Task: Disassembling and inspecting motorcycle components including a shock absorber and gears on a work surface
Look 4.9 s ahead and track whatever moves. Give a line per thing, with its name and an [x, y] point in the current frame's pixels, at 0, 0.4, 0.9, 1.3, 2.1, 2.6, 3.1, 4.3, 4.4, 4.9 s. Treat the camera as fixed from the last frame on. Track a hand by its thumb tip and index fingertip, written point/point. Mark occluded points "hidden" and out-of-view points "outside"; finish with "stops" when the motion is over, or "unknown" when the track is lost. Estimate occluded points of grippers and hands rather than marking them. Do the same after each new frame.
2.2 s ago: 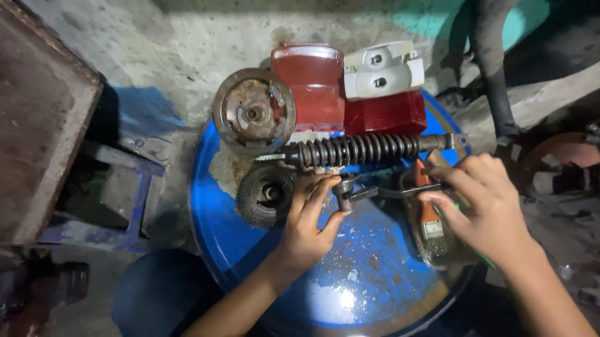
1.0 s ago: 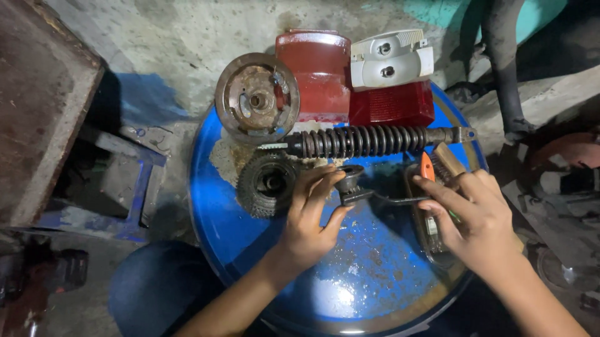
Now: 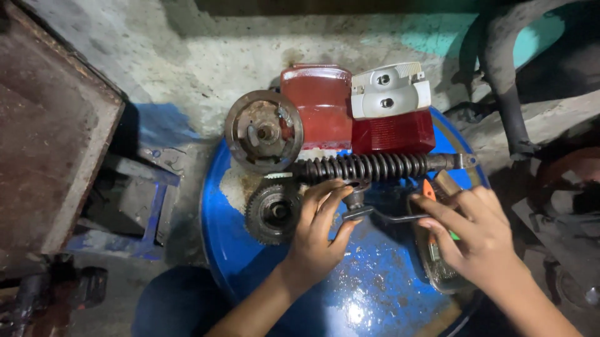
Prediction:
left hand: [355, 220]/[349, 189] [356, 220]/[352, 188] [355, 215]/[350, 185] [356, 219]/[352, 186] [349, 217]/[341, 188] [350, 221]/[344, 190] [351, 215]/[342, 191] [354, 224]/[352, 200] stops
right hand: [424, 217]/[419, 198] [420, 212]/[416, 195] [419, 210]/[418, 192] [416, 210]/[414, 191] [410, 208]/[408, 189] [411, 208]/[409, 189] [418, 214]/[418, 196] [423, 221]/[423, 203] [418, 227]/[418, 210] [415, 228]/[415, 210]

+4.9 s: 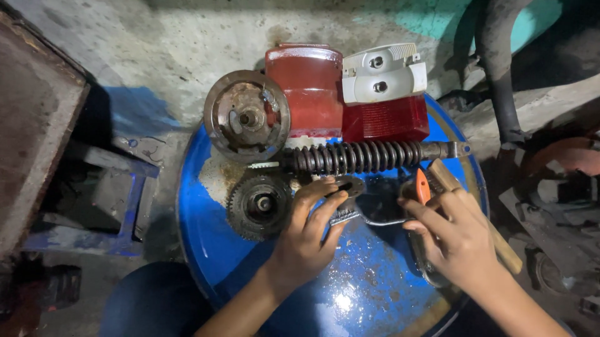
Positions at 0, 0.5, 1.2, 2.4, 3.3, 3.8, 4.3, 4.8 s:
dark offset ring wrench: [377, 224] [383, 220] [385, 216] [379, 225] [381, 219] [382, 217] stops
right hand: [406, 222]/[406, 204] [413, 218]/[411, 201] [416, 214]/[416, 197] [404, 224]/[404, 207] [411, 215]/[413, 202] [412, 215]/[414, 202] [418, 219]/[421, 214] [420, 216]/[428, 215]

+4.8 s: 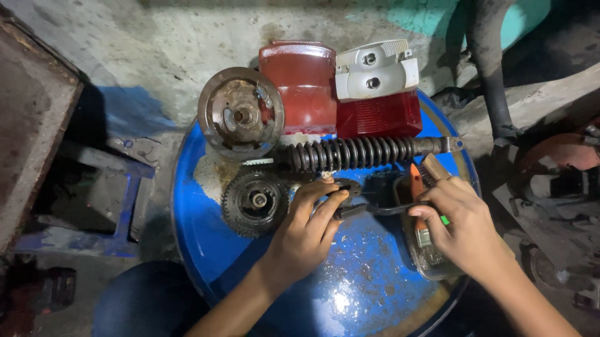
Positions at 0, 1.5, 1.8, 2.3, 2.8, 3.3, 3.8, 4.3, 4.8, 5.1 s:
small flanged metal pinion gear: [344, 195] [347, 197] [343, 195] [337, 193] [340, 196] [347, 200] [341, 194] [344, 198] [347, 204] [350, 210]
dark offset ring wrench: [382, 211] [380, 218] [380, 215] [381, 216] [375, 217] [374, 222] [380, 217] [379, 219] [377, 227] [378, 232]
left hand: [337, 219]/[345, 194] [341, 223]/[348, 197] [334, 217]/[343, 194] [332, 218]/[335, 189] [336, 222]/[339, 192] [338, 225]/[346, 197] [333, 218]/[340, 191] [336, 224]/[344, 197] [340, 230]/[348, 201] [344, 238]/[351, 209]
right hand: [414, 210]/[422, 209] [404, 216]/[415, 210] [409, 213]/[415, 210] [409, 215]/[419, 214] [398, 217]/[406, 211] [401, 220]/[409, 220] [408, 217]/[415, 215] [405, 215]/[417, 210] [404, 225]/[414, 220] [402, 233]/[409, 227]

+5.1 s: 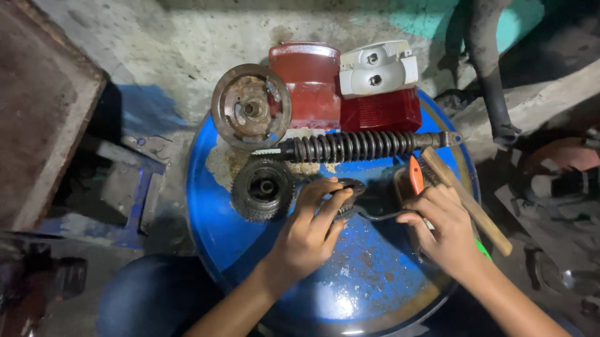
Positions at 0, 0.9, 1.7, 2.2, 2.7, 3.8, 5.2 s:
small flanged metal pinion gear: [348, 195] [336, 179] [340, 184] [343, 185] [336, 182] [345, 188] [343, 187]
dark offset ring wrench: [375, 218] [374, 204] [371, 212] [373, 210] [379, 204] stops
left hand: [342, 222]/[348, 193] [334, 204]/[334, 178] [337, 212]/[340, 184] [339, 213]/[343, 184] [332, 207]/[335, 182] [340, 214]/[347, 187] [337, 212]/[345, 188]
right hand: [398, 219]/[404, 213] [402, 202]/[406, 199] [394, 210]/[406, 210] [398, 207]/[404, 203] [408, 201]/[414, 200] [400, 207]/[406, 200] [404, 209]/[413, 211]

